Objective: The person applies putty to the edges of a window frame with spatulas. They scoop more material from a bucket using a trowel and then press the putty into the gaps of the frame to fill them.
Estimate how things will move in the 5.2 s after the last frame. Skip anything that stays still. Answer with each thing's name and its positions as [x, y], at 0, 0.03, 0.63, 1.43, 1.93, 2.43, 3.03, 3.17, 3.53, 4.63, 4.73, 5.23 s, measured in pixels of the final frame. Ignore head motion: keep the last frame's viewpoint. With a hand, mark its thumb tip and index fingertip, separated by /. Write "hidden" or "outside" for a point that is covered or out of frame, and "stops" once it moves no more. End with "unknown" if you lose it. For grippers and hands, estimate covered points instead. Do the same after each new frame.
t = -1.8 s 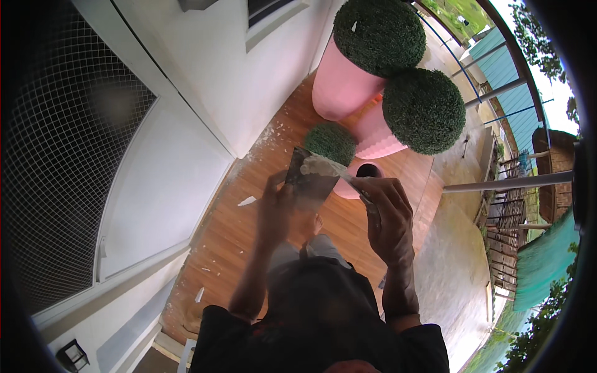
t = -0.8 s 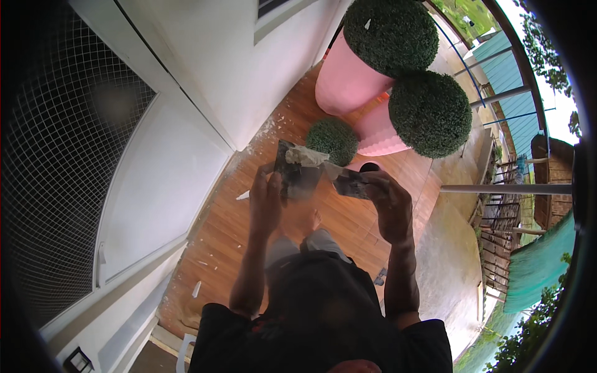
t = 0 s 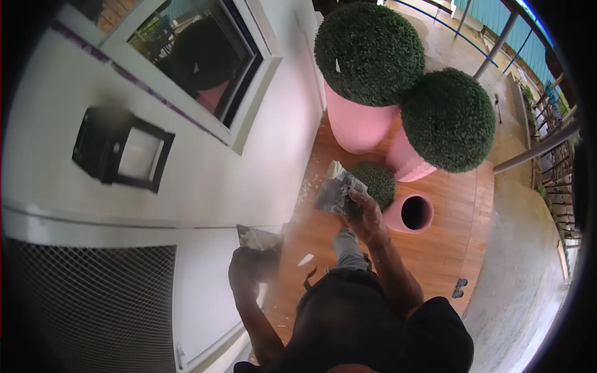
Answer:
wide metal spatula loaded with putty: [260, 252] [256, 245] [263, 170] [281, 152] [292, 141] [286, 151] [273, 146] [272, 143] [267, 141] [268, 88] [268, 89] [268, 101]
metal putty spatula: [340, 190] [338, 181] [311, 109] [314, 75] [311, 63] [305, 69] [306, 69] [305, 67] [301, 62] [264, 56] [268, 61] [282, 48]
left hand: [239, 254]/[251, 248] [237, 247]/[249, 244] [238, 171]/[250, 174] [259, 154]/[267, 150] [267, 149]/[275, 146] [261, 155]/[272, 157] [250, 148]/[258, 146] [250, 147]/[258, 145] [247, 144]/[254, 143] [248, 93]/[254, 89] [249, 94]/[254, 89] [258, 117]/[256, 108]
right hand: [352, 192]/[343, 182] [349, 183]/[340, 173] [321, 107]/[314, 106] [323, 72]/[316, 70] [321, 53]/[313, 53] [312, 63]/[308, 62] [314, 61]/[310, 59] [311, 61]/[309, 59] [306, 55]/[313, 45] [281, 60]/[267, 57] [284, 62]/[271, 60] [292, 35]/[287, 40]

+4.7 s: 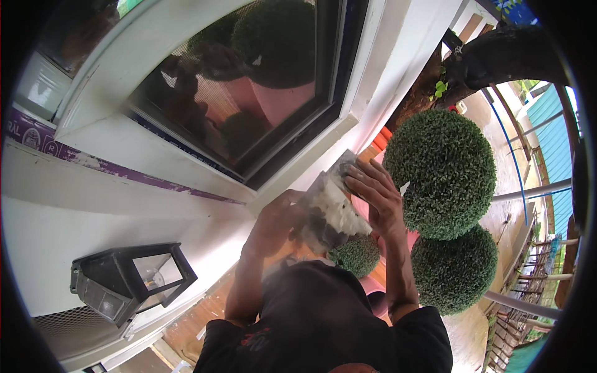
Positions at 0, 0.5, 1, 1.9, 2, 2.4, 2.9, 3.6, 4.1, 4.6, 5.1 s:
wide metal spatula loaded with putty: [325, 216] [316, 204] [312, 203] [289, 225] [289, 227] [292, 230] [290, 231] [290, 232] [289, 232] [286, 233] [300, 226]
metal putty spatula: [347, 173] [374, 179] [352, 184] [372, 129] [372, 128] [370, 122] [369, 124] [369, 106] [363, 124] [359, 112] [387, 137]
left hand: [301, 211]/[309, 199] [295, 220]/[299, 204] [303, 215]/[303, 201] [275, 227]/[278, 222] [275, 229]/[278, 224] [273, 232]/[276, 226] [272, 233]/[276, 228] [273, 234]/[278, 229] [272, 234]/[276, 230] [270, 235]/[274, 230] [282, 227]/[286, 223]
right hand: [363, 189]/[351, 179] [397, 178]/[386, 166] [366, 181]/[358, 178] [371, 134]/[367, 127] [372, 131]/[367, 127] [368, 122]/[362, 118] [368, 124]/[364, 121] [374, 102]/[370, 96] [367, 119]/[362, 113] [364, 109]/[362, 103] [389, 140]/[385, 131]

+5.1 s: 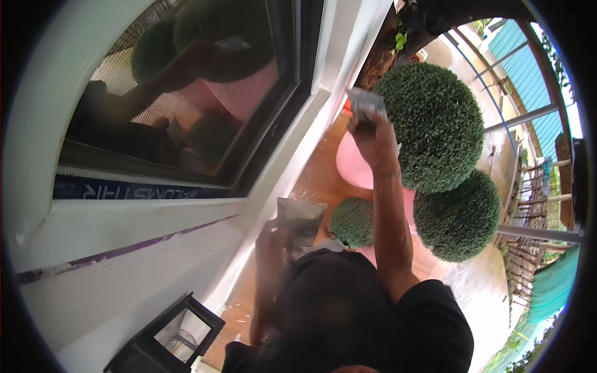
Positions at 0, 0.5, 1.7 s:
wide metal spatula loaded with putty: [300, 221] [315, 200] [344, 206]
metal putty spatula: [367, 106] [385, 58] [334, 79]
left hand: [282, 229]/[285, 222] [297, 211]/[301, 204] [331, 210]/[334, 205]
right hand: [370, 109]/[363, 100] [395, 73]/[385, 51] [347, 84]/[330, 80]

